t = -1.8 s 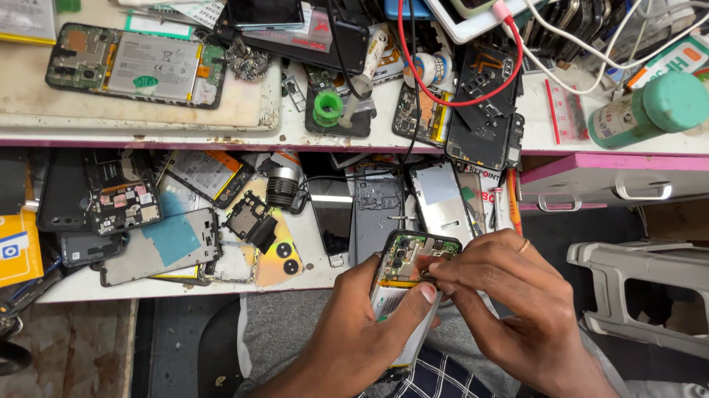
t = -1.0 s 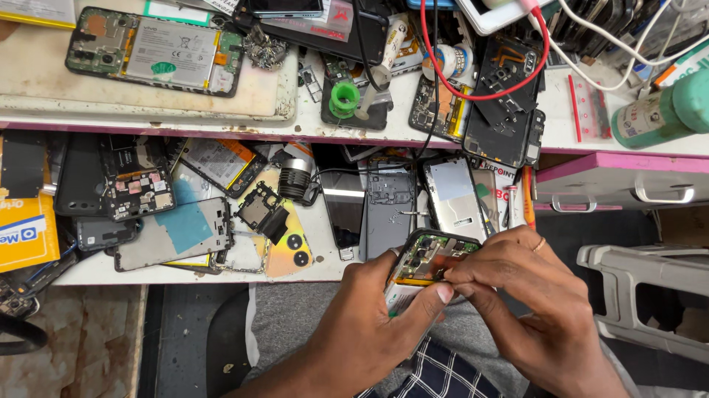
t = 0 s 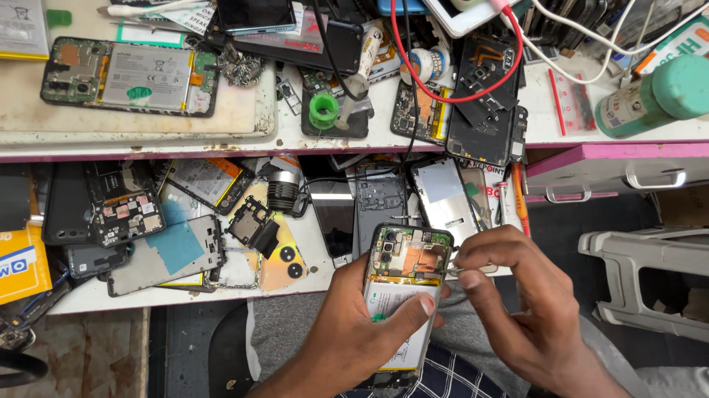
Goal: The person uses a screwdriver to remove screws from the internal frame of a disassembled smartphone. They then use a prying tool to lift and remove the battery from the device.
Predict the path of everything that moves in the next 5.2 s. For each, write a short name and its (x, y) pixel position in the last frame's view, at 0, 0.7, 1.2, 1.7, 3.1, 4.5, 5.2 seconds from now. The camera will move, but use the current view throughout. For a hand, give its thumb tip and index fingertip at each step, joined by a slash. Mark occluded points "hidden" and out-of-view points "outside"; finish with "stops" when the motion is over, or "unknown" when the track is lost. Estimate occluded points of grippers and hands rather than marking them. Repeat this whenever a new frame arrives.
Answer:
opened smartphone with exposed silver battery: (403, 303) (405, 306) (399, 300) (382, 294) (477, 306) (469, 332) (461, 330)
small thin metal prying tool: (455, 265) (465, 246) (467, 238) hidden hidden hidden hidden
left hand: (430, 299)/(435, 276) (422, 304)/(436, 271) (413, 303)/(417, 265) (385, 265)/(401, 248) (430, 300)/(421, 250) (441, 325)/(429, 281) (435, 317)/(427, 280)
right hand: (463, 276)/(467, 260) (471, 255)/(460, 235) (469, 251)/(476, 220) (446, 266)/(437, 265) (490, 264)/(464, 271) (473, 294)/(450, 304) (459, 293)/(440, 301)

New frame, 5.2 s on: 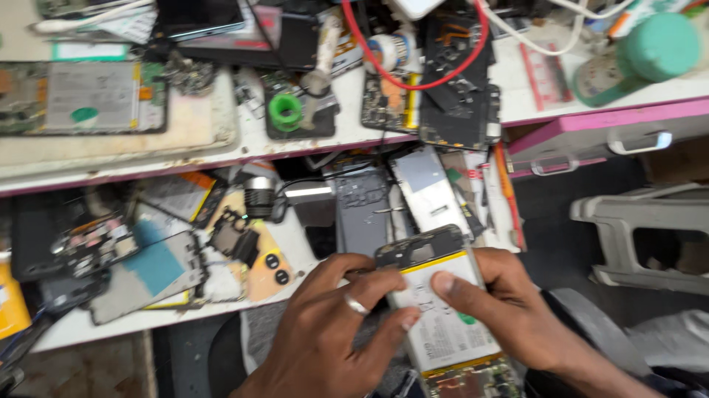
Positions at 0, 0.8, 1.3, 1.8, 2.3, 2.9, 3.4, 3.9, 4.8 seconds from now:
opened smartphone with exposed silver battery: (445, 321) (424, 301) (431, 300) (460, 326) (459, 329) (445, 317) (472, 317) (486, 327) (476, 339)
left hand: (412, 316)/(399, 279) (307, 265)/(310, 249) (338, 298)/(324, 270) (424, 313)/(410, 286) (422, 324)/(399, 286) (421, 305)/(420, 285) (444, 299)/(444, 282) (443, 315)/(434, 311) (432, 347)/(418, 348)
right hand: (440, 284)/(423, 292) (425, 280)/(411, 302) (432, 274)/(405, 283) (454, 280)/(429, 293) (458, 292)/(441, 296) (434, 281)/(427, 277) (461, 264)/(453, 287) (473, 274)/(453, 288) (466, 297)/(452, 304)

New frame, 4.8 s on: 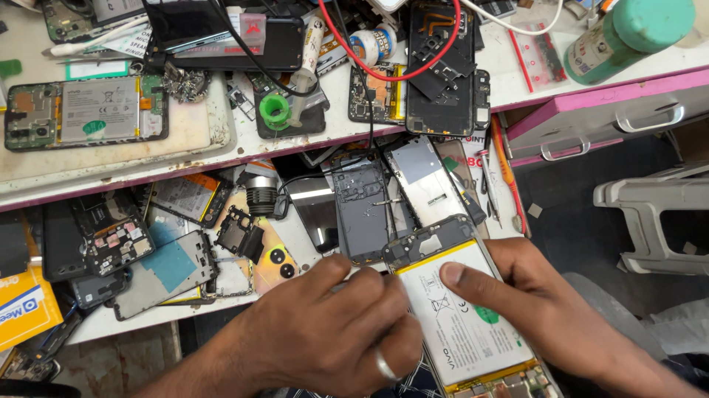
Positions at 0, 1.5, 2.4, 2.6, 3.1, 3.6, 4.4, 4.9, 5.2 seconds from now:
opened smartphone with exposed silver battery: (463, 321) (458, 308) (452, 304) (453, 307) (462, 320) (440, 271) (426, 284) stops
left hand: (407, 327)/(392, 328) (411, 302)/(404, 291) (388, 275)/(400, 244) (385, 286)/(389, 259) (390, 294)/(381, 287) (416, 268)/(423, 246) (420, 289)/(423, 253) stops
right hand: (451, 280)/(441, 288) (452, 265)/(436, 275) (444, 268)/(434, 273) (439, 276)/(440, 288) (437, 288)/(451, 304) (465, 242)/(447, 229) (429, 255)/(427, 238) (427, 249)/(428, 239) (426, 250)/(425, 231)

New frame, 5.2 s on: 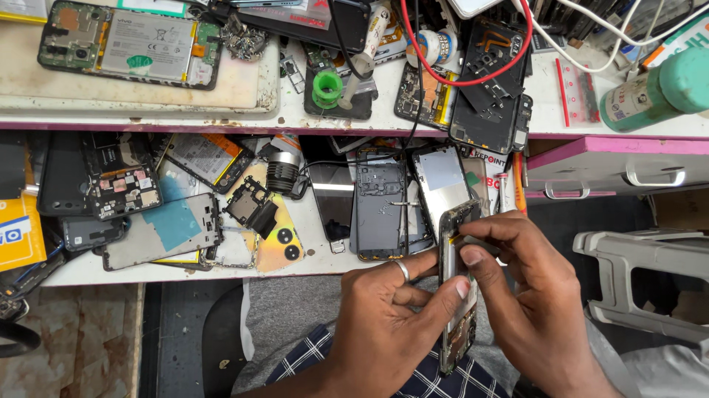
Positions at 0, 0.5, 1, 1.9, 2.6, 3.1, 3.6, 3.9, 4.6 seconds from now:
opened smartphone with exposed silver battery: (459, 287) (457, 290) (460, 286) (462, 283) (475, 267) (452, 253) (448, 251) (461, 262) (452, 248)
small thin metal prying tool: (470, 240) (476, 245) (490, 254) (494, 255) (472, 264) hidden hidden hidden hidden
left hand: (458, 289)/(459, 253) (457, 288)/(460, 253) (459, 296)/(458, 253) (463, 296)/(461, 259) (442, 267)/(459, 241) (420, 238)/(421, 226) (411, 243)/(412, 239) (414, 246)/(409, 241) (416, 227)/(421, 216)
right hand: (468, 254)/(468, 236) (466, 249)/(466, 233) (472, 259)/(491, 237) (482, 264)/(505, 241) (481, 258)/(480, 230) (447, 263)/(457, 247) (446, 265)/(474, 278) (467, 255)/(474, 248) (443, 259)/(469, 274)

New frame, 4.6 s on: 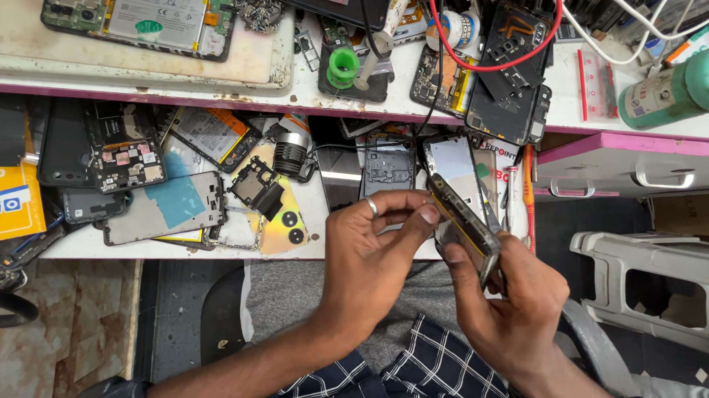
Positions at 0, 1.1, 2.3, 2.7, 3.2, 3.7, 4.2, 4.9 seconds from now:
opened smartphone with exposed silver battery: (465, 238) (466, 235) (460, 253) (477, 252) (489, 248) (503, 237) (519, 221) (522, 225)
left hand: (431, 213)/(436, 203) (434, 220)/(437, 208) (424, 248)/(423, 240) (429, 242)/(429, 238) (454, 241)/(448, 232) (455, 238)/(455, 237) (474, 223)/(472, 217) (455, 193)/(474, 206)
right hand: (455, 249)/(481, 264) (460, 247)/(476, 259) (458, 266)/(472, 264) (490, 236)/(475, 230) (502, 245)/(499, 235) (526, 212)/(502, 193) (528, 215)/(525, 207) (559, 201)/(526, 185)

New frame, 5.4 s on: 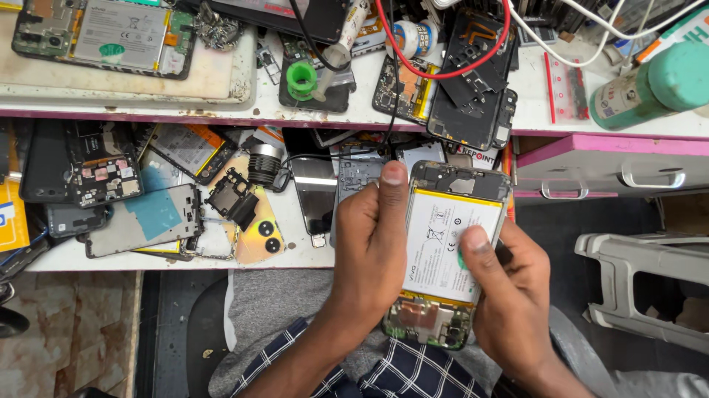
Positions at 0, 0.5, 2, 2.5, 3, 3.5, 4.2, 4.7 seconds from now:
opened smartphone with exposed silver battery: (446, 254) (438, 261) (403, 241) (434, 253) (436, 255) (441, 253) (450, 253) (451, 261)
small thin metal prying tool: (503, 254) (491, 247) (459, 214) hidden hidden hidden hidden hidden
left hand: (392, 176)/(413, 225) (408, 196)/(444, 211) (387, 240)/(384, 173) (382, 242)/(395, 187) (395, 241)/(394, 200) (397, 240)/(389, 196) (387, 244)/(388, 191) (392, 240)/(400, 208)
right hand: (473, 235)/(448, 217) (468, 231)/(437, 221) (450, 250)/(415, 241) (464, 267)/(446, 265) (451, 277)/(449, 282) (458, 273)/(452, 267) (460, 274)/(464, 267) (448, 280)/(462, 265)

